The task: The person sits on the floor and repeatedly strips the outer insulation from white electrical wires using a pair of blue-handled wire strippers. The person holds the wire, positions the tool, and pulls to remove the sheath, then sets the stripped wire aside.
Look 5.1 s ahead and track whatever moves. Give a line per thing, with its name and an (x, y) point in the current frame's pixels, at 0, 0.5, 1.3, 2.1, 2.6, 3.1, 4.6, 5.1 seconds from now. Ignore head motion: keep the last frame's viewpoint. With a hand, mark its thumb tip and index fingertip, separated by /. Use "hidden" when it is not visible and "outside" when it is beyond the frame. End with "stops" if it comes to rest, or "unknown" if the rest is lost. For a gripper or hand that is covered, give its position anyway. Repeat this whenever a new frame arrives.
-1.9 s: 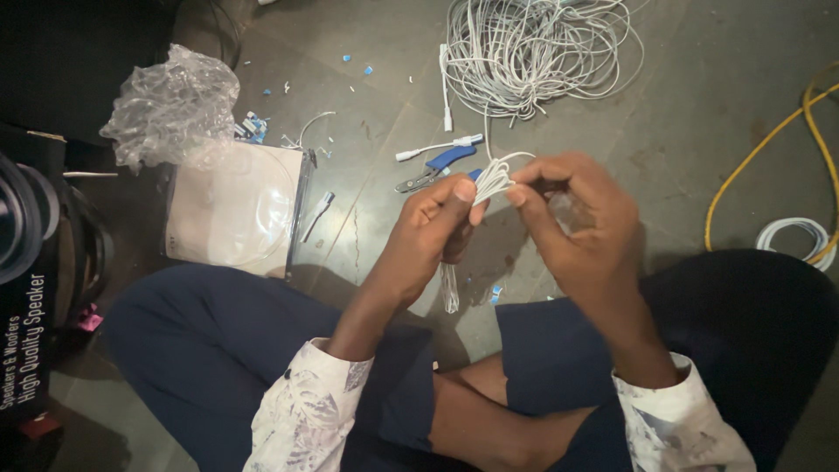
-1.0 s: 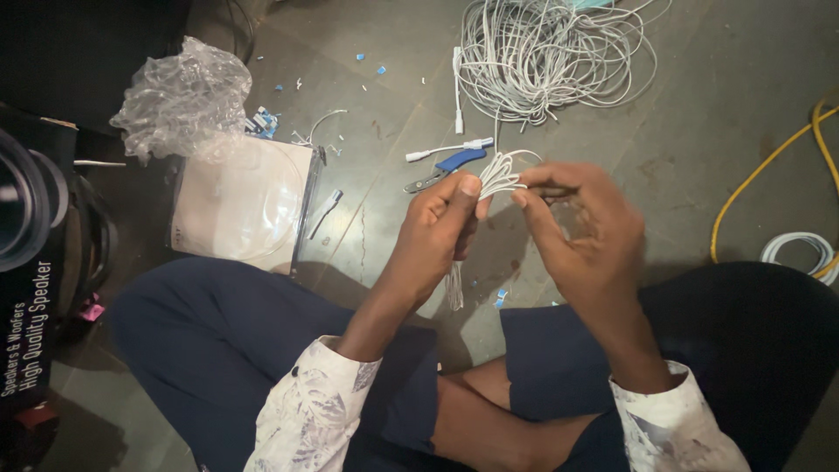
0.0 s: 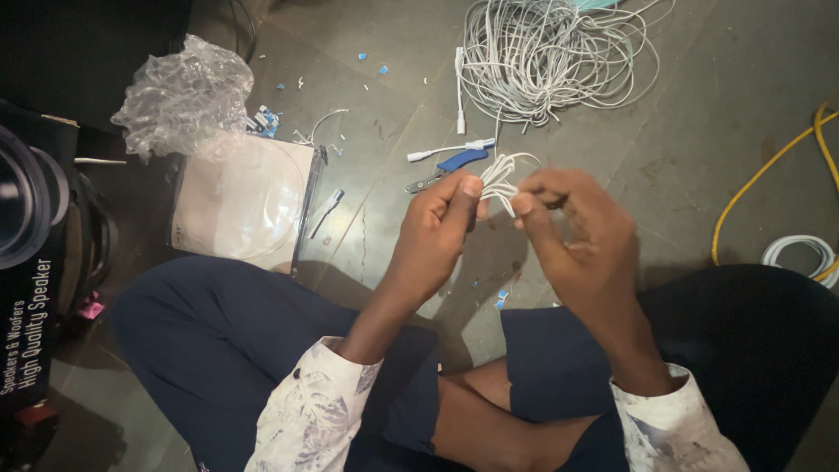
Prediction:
folded white wire bundle: (488, 191) (492, 191) (493, 193) (495, 196) (502, 198) (511, 214) (521, 223) (522, 219)
left hand: (476, 180)/(480, 215) (480, 185)/(481, 219) (479, 184)/(480, 218) (480, 184)/(480, 217) (485, 193)/(483, 226) (509, 201)/(512, 236) (517, 226)/(522, 251) (515, 222)/(523, 231)
right hand: (516, 205)/(525, 177) (515, 204)/(529, 173) (521, 197)/(528, 181) (519, 195)/(524, 178) (548, 189)/(529, 174) (537, 214)/(528, 189) (541, 225)/(530, 211) (532, 224)/(518, 208)

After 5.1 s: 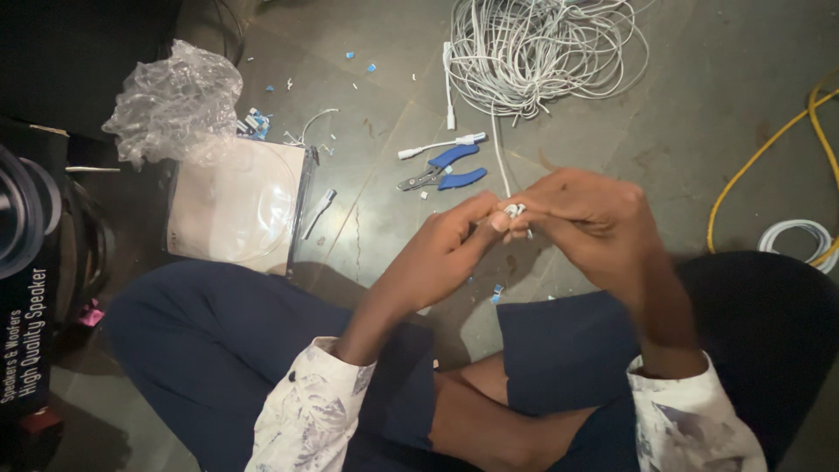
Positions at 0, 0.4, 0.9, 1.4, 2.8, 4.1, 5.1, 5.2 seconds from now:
folded white wire bundle: (513, 214) (514, 207) (510, 207) (507, 204) (369, 197) (390, 216) (396, 223) (402, 226)
loose coil of white wire: (535, 54) (535, 54) (535, 54) (535, 54) (513, 110) (490, 123) (511, 104) (521, 95)
left hand: (506, 217)/(515, 225) (508, 218)/(529, 212) (506, 217)/(510, 234) (500, 215)/(501, 221) (277, 133)/(309, 149) (474, 225)/(463, 202) (459, 197)/(434, 216) (463, 203)/(439, 224)
right hand: (523, 219)/(508, 202) (523, 213)/(518, 186) (517, 214)/(508, 195) (518, 208)/(508, 188) (406, 234)/(418, 217) (464, 240)/(453, 235) (482, 156)/(475, 126) (492, 146)/(487, 116)

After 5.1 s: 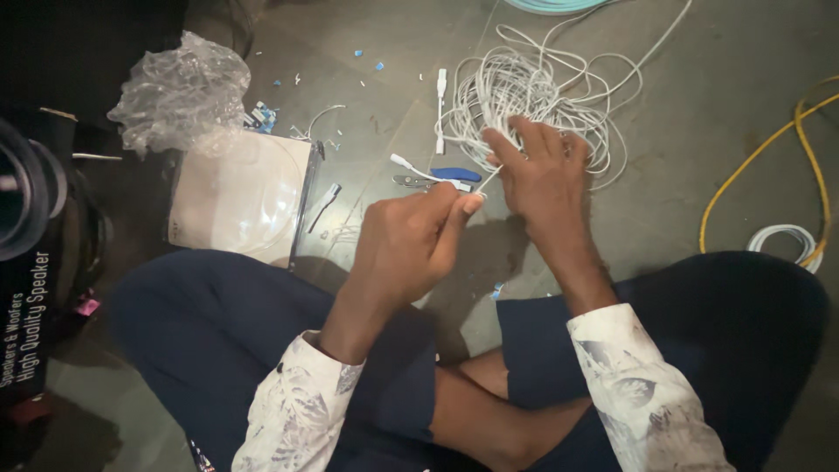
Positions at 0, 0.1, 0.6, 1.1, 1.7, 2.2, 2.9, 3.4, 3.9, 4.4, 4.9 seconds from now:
folded white wire bundle: (413, 223) (419, 226) (415, 188) (464, 156) (495, 156) (501, 158) (418, 125) (371, 138) (334, 148) (355, 157) (338, 182)
loose coil of white wire: (527, 111) (537, 104) (550, 97) (556, 101) (556, 101) (556, 101) (493, 126) (503, 108) (516, 111) (503, 133) (503, 133)
left hand: (475, 199)/(450, 218) (479, 205)/(455, 225) (430, 160)/(423, 202) (460, 157)/(474, 175) (494, 162)/(501, 148) (499, 165)/(500, 162) (410, 106)/(431, 139) (356, 124)/(399, 152) (236, 82)/(288, 123) (259, 98)/(299, 122) (181, 111)/(243, 150)
right hand: (496, 163)/(489, 133) (506, 153)/(502, 124) (494, 168)/(494, 130) (486, 147)/(482, 141) (514, 153)/(510, 136) (521, 159)/(509, 139) (459, 176)/(451, 149) (485, 160)/(479, 132) (483, 161)/(470, 119) (405, 199)/(396, 195) (406, 214)/(417, 213)

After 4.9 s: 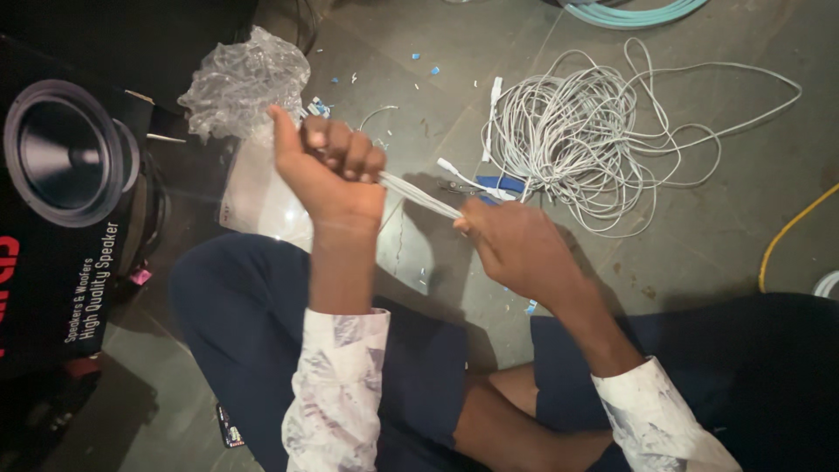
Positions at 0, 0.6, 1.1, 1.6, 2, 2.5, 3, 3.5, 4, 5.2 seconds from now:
folded white wire bundle: (400, 186) (375, 200) (442, 233) (407, 210) (403, 206) (403, 206) (394, 203) (405, 208) (401, 207) (415, 217)
blue-handled wire strippers: (488, 189) (488, 189) (488, 189) (488, 189) (503, 196) (494, 211) (507, 262) (521, 223) stops
left hand: (265, 108)/(316, 149) (244, 97)/(257, 155) (519, 237)/(518, 214) (509, 203)/(478, 192) (483, 183)/(473, 186) (480, 183)/(469, 186) (471, 183)/(461, 180) (466, 205)/(469, 197) (465, 208)/(472, 198) (481, 203)/(492, 191)
right hand: (462, 224)/(473, 224) (460, 237)/(468, 236) (510, 250)/(505, 244) (536, 217)/(549, 188) (511, 236)/(493, 205) (476, 263)/(485, 238) (493, 260)/(493, 241) (512, 220)/(507, 224) (507, 221)/(514, 228) (511, 225)/(503, 202)

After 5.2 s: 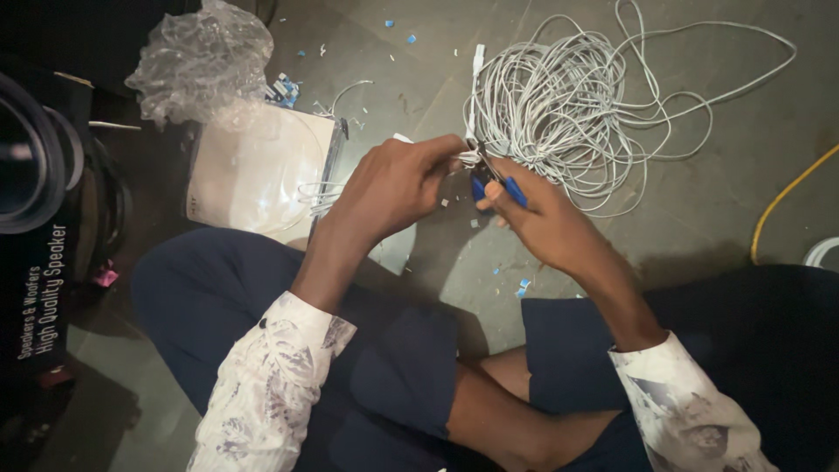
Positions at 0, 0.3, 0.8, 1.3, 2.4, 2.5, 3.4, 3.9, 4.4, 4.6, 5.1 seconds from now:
folded white wire bundle: (383, 184) (382, 185) (384, 182) (385, 184) (418, 173) (417, 171) (417, 174) (417, 180) (434, 182) (429, 181) (400, 165)
blue-handled wire strippers: (493, 178) (493, 182) (491, 184) (489, 184) (485, 183) (484, 184) (483, 189) (486, 187) (491, 187) (494, 190) (479, 216)
left hand: (451, 164)/(463, 151) (447, 165)/(458, 150) (448, 168)/(459, 152) (450, 171)/(459, 156) (462, 158)/(454, 159) (459, 156)/(451, 164) (459, 153)/(457, 169) (455, 154)/(455, 165) (464, 145)/(467, 149) (464, 144)/(469, 149) (422, 120)/(427, 131)
right hand: (485, 187)/(477, 164) (485, 193)/(484, 184) (486, 195)/(481, 175) (487, 197)/(480, 177) (484, 196)/(480, 170) (483, 199)/(484, 168) (482, 198)/(473, 171) (476, 194)/(479, 204) (483, 179)/(467, 204) (497, 171)/(475, 194) (469, 214)/(467, 223)

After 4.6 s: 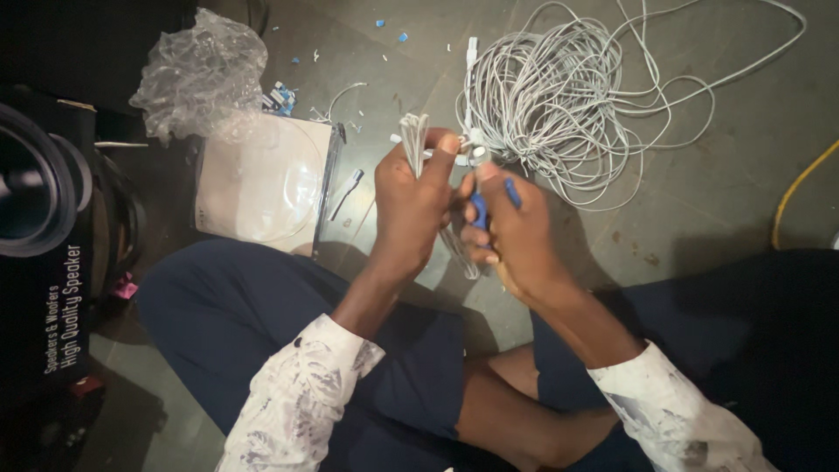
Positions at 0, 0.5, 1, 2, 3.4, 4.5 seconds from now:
folded white wire bundle: (421, 181) (390, 167) (389, 164) (424, 167) (430, 169) (436, 167)
loose coil of white wire: (548, 102) (548, 102) (583, 67) (587, 43) stops
blue-handled wire strippers: (488, 186) (475, 212) (561, 142) (491, 175) (513, 172) (503, 182)
left hand: (453, 141)/(460, 146) (409, 120)/(415, 130) (404, 118)/(415, 128) (450, 136)/(459, 172) (461, 147)/(467, 161) (458, 145)/(468, 159)
right hand: (488, 167)/(468, 192) (464, 211)/(462, 220) (560, 128)/(556, 127) (497, 187)/(473, 171) (521, 174)/(490, 165) (510, 186)/(482, 191)

